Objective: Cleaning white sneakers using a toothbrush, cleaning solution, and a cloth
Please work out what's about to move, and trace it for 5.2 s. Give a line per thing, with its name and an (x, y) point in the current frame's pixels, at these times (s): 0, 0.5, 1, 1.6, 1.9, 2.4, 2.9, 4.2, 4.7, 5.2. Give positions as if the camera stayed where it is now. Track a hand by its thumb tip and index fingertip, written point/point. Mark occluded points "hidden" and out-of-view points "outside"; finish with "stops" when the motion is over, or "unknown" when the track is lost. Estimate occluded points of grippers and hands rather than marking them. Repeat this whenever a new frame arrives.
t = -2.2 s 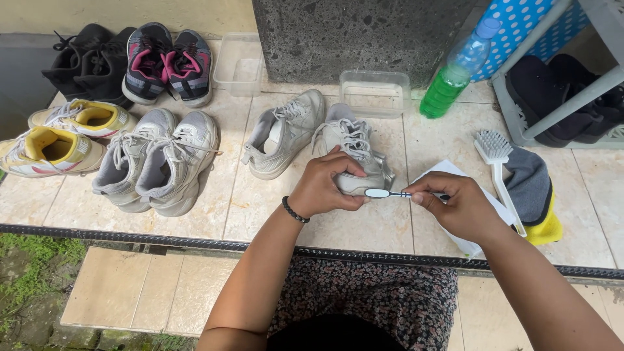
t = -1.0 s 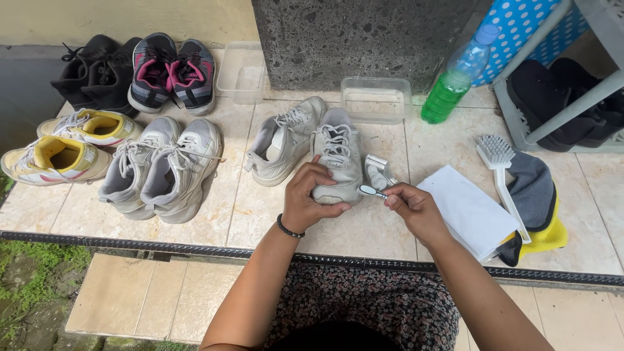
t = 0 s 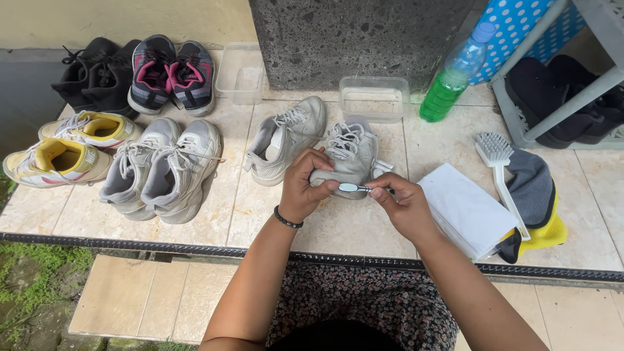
black and white toothbrush: (370, 189) (378, 187) (386, 190) (381, 197) (377, 200) (382, 201) (389, 197) (386, 203) stops
left hand: (341, 183)/(331, 171) (343, 181)/(345, 168) (334, 179)/(337, 167) (342, 208)/(344, 174) (338, 205)/(340, 171) (331, 198)/(333, 168) (341, 204)/(341, 171) (339, 196)/(342, 169) (340, 193)/(341, 168) (345, 194)/(346, 169)
right hand: (371, 189)/(366, 186) (380, 186)/(375, 182) (389, 189)/(384, 186) (385, 196)/(381, 194) (381, 201)/(376, 198) (387, 202)/(383, 198) (395, 197)/(390, 194) (390, 204)/(386, 201) stops

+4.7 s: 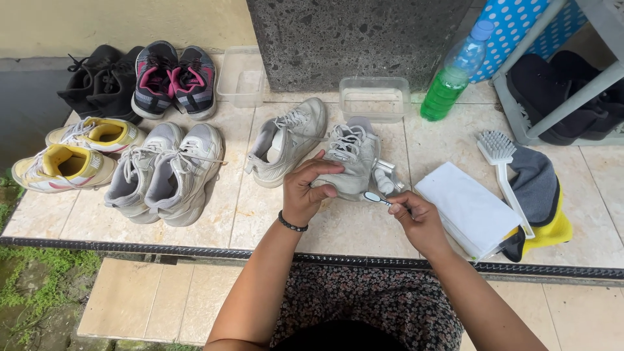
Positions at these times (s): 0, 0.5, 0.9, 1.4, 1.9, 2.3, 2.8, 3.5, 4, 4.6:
black and white toothbrush: (390, 204) (389, 202) (391, 207) (395, 201) (389, 200) (392, 201) (389, 205) (403, 196) (388, 199) (373, 200)
left hand: (338, 194)/(339, 168) (343, 195)/(344, 170) (337, 191)/(341, 168) (339, 193)/(343, 171) (336, 191)/(341, 170) (332, 186)/(338, 167) (336, 189)/(340, 169) (336, 183)/(342, 166) (326, 180)/(334, 168) (340, 186)/(344, 173)
right hand: (392, 204)/(388, 201) (392, 203)/(388, 199) (394, 208)/(390, 205) (396, 202)/(392, 199) (392, 201)/(388, 199) (393, 201)/(390, 199) (392, 205)/(388, 204) (409, 198)/(403, 194) (387, 202)/(387, 199) (372, 203)/(373, 200)

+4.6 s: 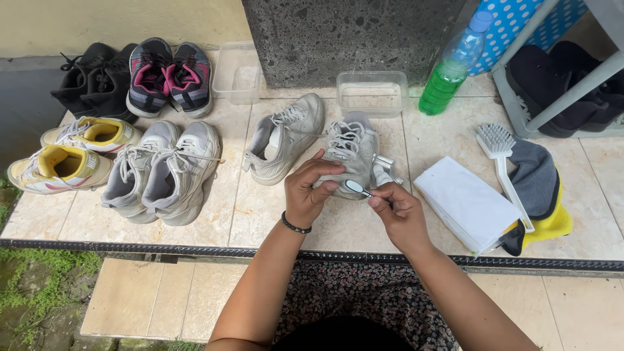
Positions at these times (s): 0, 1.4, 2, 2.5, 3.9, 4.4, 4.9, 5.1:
black and white toothbrush: (371, 196) (370, 193) (370, 195) (378, 192) (388, 191) (403, 195) (404, 193) (397, 201)
left hand: (337, 182)/(341, 169) (332, 185)/(338, 170) (331, 184)/(337, 171) (329, 183)/(336, 171) (314, 165)/(325, 161) (314, 163)/(326, 159) (310, 162)/(322, 158) (307, 160)/(321, 157)
right hand: (371, 199)/(371, 196) (368, 196)/(369, 194) (368, 198)/(370, 195) (376, 193)/(376, 193) (390, 191)/(390, 191) (402, 200)/(401, 188) (402, 197)/(402, 186) (396, 197)/(395, 187)

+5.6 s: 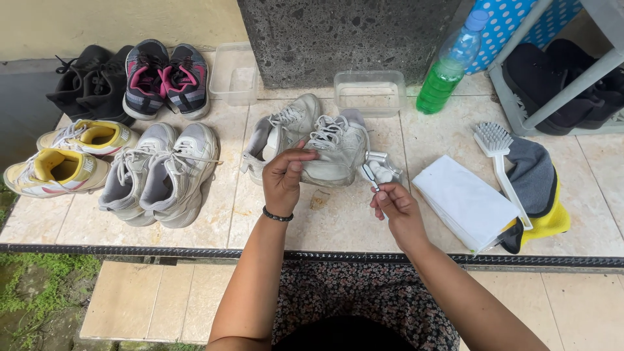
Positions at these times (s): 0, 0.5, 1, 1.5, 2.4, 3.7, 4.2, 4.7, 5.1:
white lace-up sneaker: (335, 149) (335, 150) (336, 151) (336, 152) (337, 153) (340, 155) (342, 154) (344, 153) (349, 155)
black and white toothbrush: (377, 191) (362, 192) (355, 189) (351, 187) (362, 190) stops
left hand: (298, 158)/(313, 157) (294, 158)/(310, 158) (300, 157)/(315, 159) (299, 157)/(314, 161) (301, 157)/(316, 161) (306, 158)/(321, 163) (313, 160)/(326, 165) (315, 161)/(328, 165) (326, 162)/(337, 166)
right hand: (380, 193)/(376, 189) (362, 192)/(357, 191) (355, 187)/(350, 189) (350, 185)/(347, 187) (363, 192)/(360, 194) (364, 196)/(363, 199) (360, 196)/(361, 198) (366, 194)/(365, 198) (366, 193)/(364, 192)

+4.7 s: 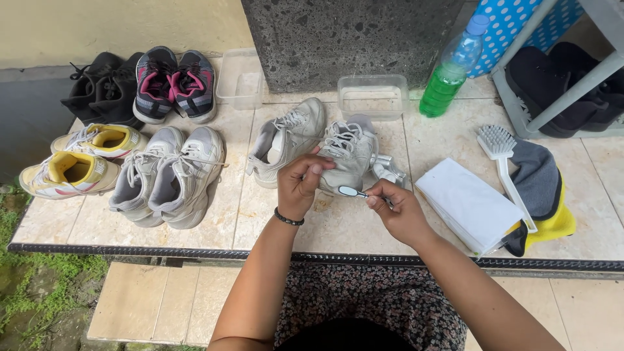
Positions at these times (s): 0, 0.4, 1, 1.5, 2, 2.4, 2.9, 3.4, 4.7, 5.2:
left hand: (319, 163)/(332, 168) (330, 164)/(341, 168) (323, 161)/(336, 167) (323, 163)/(335, 168) (324, 164)/(337, 168) (327, 166)/(338, 171) (326, 166)/(338, 171) (321, 166)/(334, 171) (339, 188)/(329, 188) (330, 189)/(321, 190)

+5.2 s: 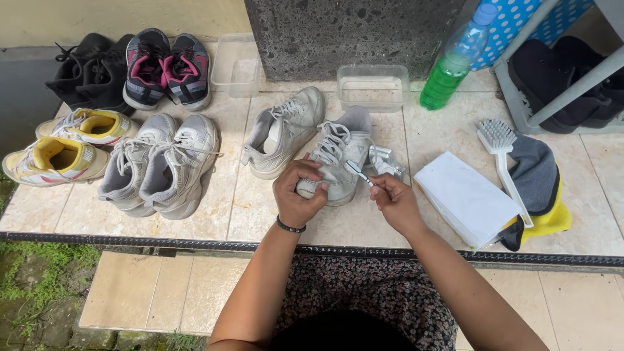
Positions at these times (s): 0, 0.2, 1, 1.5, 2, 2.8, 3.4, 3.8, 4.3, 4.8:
white lace-up sneaker: (338, 157) (335, 154) (335, 152) (335, 149) (341, 149) (348, 155) (351, 154) (352, 155) (351, 158) (351, 169)
black and white toothbrush: (369, 181) (370, 179) (363, 192) (378, 182) (408, 171) (414, 157) (402, 163) (396, 161) (400, 162) (400, 172)
left hand: (327, 180)/(318, 182) (323, 175)/(314, 177) (317, 169)/(309, 172) (317, 167)/(308, 171) (331, 173)/(319, 177) (353, 197)/(345, 196) (346, 183)/(343, 176) (351, 193)/(350, 188) (336, 154)/(341, 126) (349, 163)/(345, 158)
right hand: (373, 187)/(368, 181) (374, 186)/(369, 179) (367, 198)/(363, 193) (382, 189)/(378, 181) (385, 185)/(404, 159) (411, 162)/(408, 153) (399, 166)/(399, 156) (393, 166)/(394, 155) (392, 165)/(396, 154) (448, 196)/(454, 187)

